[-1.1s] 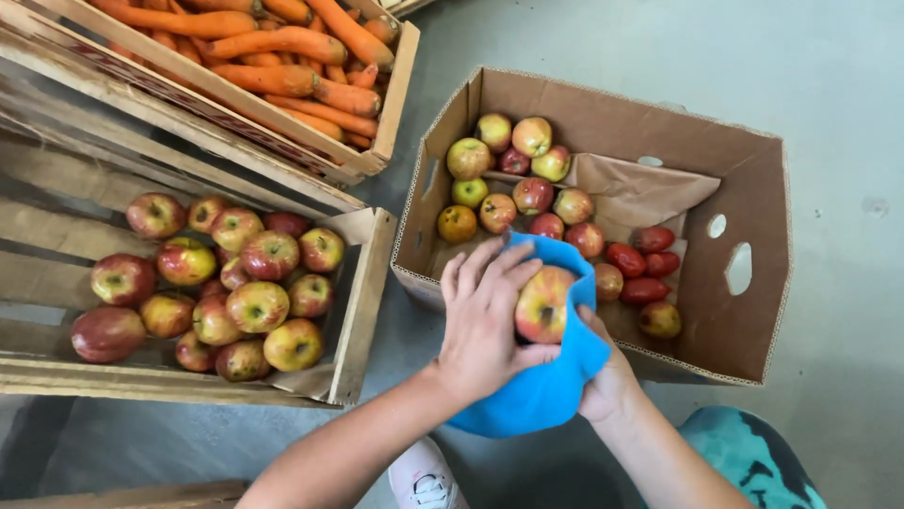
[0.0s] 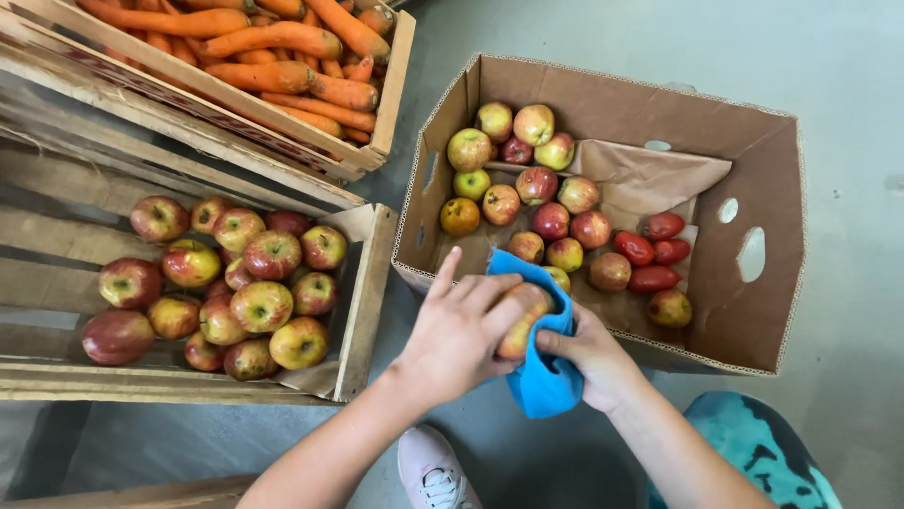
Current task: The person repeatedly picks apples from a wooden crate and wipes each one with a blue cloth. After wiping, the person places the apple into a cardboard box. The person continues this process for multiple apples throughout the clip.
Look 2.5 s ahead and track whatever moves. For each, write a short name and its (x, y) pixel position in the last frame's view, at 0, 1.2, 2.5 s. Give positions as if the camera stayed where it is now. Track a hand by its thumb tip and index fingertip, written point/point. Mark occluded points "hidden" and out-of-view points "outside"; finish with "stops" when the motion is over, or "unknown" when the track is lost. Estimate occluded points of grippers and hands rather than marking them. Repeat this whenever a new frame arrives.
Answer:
red-yellow apple: (523, 321) (544, 306) (531, 288)
left hand: (510, 355)/(533, 297) (533, 344)/(543, 291) (552, 335)/(501, 263)
right hand: (518, 344)/(521, 300) (555, 317)/(559, 304) (566, 285)/(541, 280)

